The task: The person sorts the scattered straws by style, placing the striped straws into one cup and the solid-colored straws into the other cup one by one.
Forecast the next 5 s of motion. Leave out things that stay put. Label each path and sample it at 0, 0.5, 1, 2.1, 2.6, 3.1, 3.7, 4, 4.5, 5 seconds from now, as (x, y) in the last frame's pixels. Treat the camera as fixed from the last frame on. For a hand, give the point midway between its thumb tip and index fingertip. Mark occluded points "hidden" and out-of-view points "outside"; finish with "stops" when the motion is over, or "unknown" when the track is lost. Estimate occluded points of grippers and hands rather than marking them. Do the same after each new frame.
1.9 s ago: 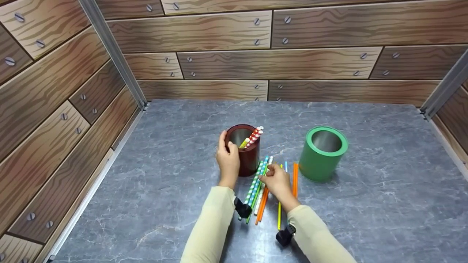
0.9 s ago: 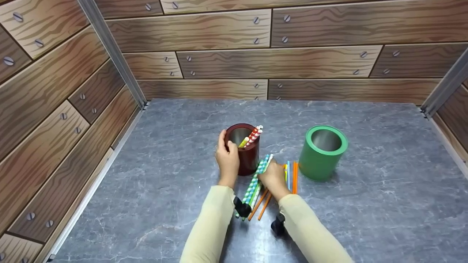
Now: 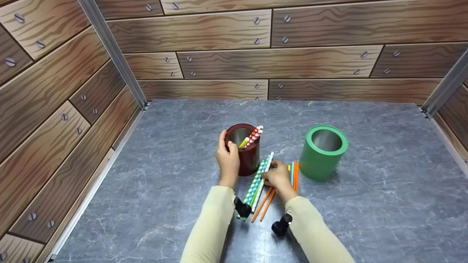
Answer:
white patterned straw: (262, 181) (266, 178) (265, 170) (278, 142) (284, 133) (281, 132) (264, 140) (254, 142) (252, 136) (252, 136)
right hand: (272, 171) (277, 168) (277, 161) (291, 136) (297, 132) (294, 134) (276, 142) (271, 144) (273, 147) (269, 167)

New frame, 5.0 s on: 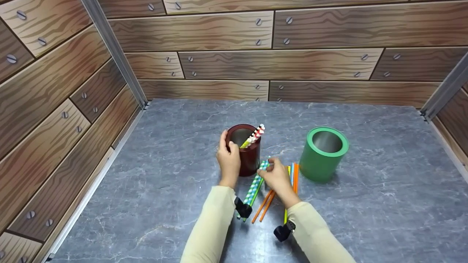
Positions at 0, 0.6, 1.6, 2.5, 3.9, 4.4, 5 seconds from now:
blue striped straw: (256, 185) (256, 185) (261, 181) (266, 179) (285, 143) (292, 134) (285, 131)
right hand: (269, 168) (269, 175) (267, 178) (274, 171) (295, 141) (298, 135) (288, 133)

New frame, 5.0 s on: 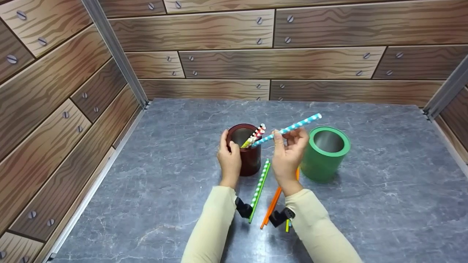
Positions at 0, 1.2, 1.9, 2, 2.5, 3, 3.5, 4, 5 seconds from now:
blue striped straw: (286, 131) (255, 145) stops
right hand: (289, 133) (261, 149) (268, 155) (269, 157) (271, 167) (270, 174) (265, 178) (268, 178) (274, 176)

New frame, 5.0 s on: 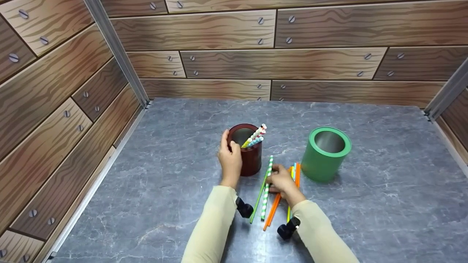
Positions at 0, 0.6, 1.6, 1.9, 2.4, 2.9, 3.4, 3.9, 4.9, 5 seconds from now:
green striped straw: (267, 188) (269, 181) (277, 152) (283, 140) (286, 138) (270, 141) (260, 144) (257, 143) (253, 142) (253, 142)
right hand: (274, 176) (278, 170) (288, 145) (295, 137) (297, 140) (282, 144) (266, 146) (262, 147) (287, 146) (293, 145)

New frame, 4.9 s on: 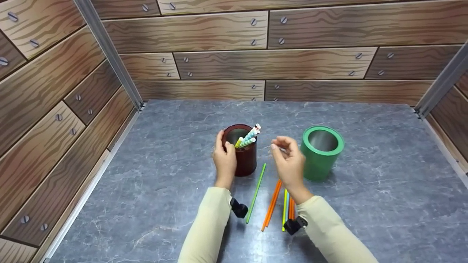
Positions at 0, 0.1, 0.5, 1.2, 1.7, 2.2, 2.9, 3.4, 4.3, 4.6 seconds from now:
solid green straw: (256, 193) (256, 193) (256, 193) (256, 193) (256, 193) (256, 193) (264, 192) (263, 190) (274, 177) (283, 158)
left hand: (232, 139) (232, 139) (232, 139) (227, 162) (241, 176) (260, 186) (272, 184) (273, 181) (283, 167) (288, 154)
right hand: (281, 145) (287, 144) (318, 141) (340, 141) (339, 142) stops

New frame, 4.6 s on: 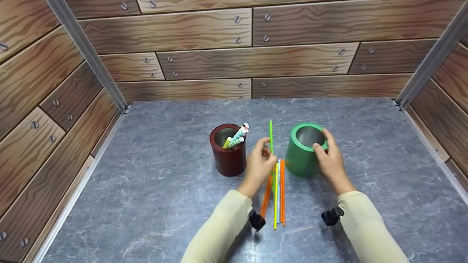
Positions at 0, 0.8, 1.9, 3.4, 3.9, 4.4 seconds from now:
solid green straw: (272, 156) (285, 118) (299, 128) (297, 134) stops
left hand: (277, 152) (289, 118) (304, 132) (275, 170) (277, 176) (278, 175)

